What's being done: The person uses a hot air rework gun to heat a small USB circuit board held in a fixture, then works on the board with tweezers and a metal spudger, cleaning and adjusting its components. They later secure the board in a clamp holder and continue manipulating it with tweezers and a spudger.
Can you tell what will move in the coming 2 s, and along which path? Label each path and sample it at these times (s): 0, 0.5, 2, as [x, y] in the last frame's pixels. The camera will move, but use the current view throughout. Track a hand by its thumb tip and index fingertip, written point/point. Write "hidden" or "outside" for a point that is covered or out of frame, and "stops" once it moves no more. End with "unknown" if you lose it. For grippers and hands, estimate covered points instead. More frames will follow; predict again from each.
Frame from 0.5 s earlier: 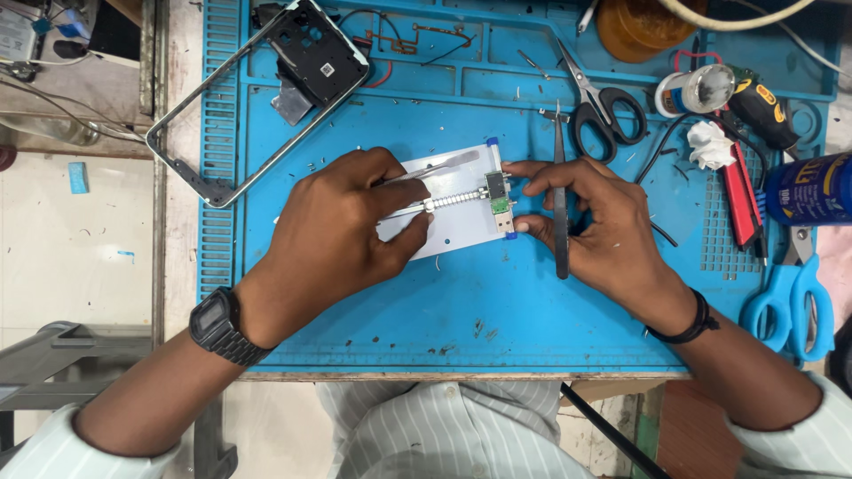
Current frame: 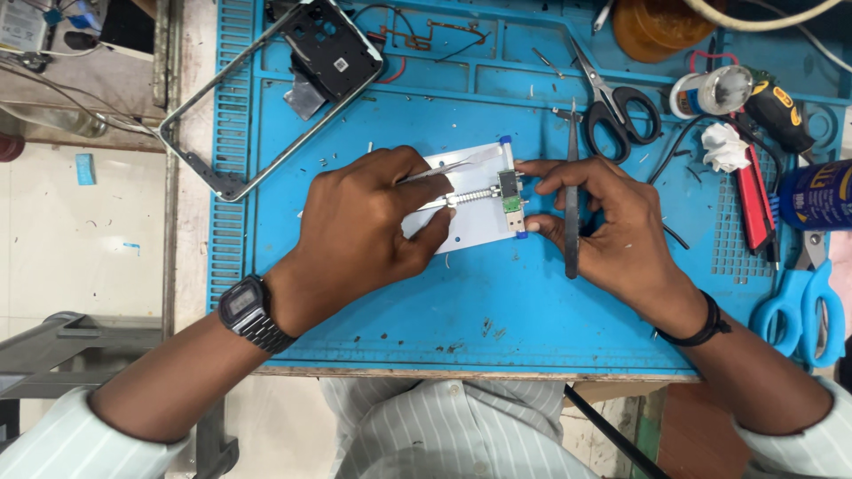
black tweezers: [572, 194] [608, 203] [446, 206]
right hand: [525, 225]/[547, 188] [548, 209]/[565, 189] [482, 207]/[480, 194]

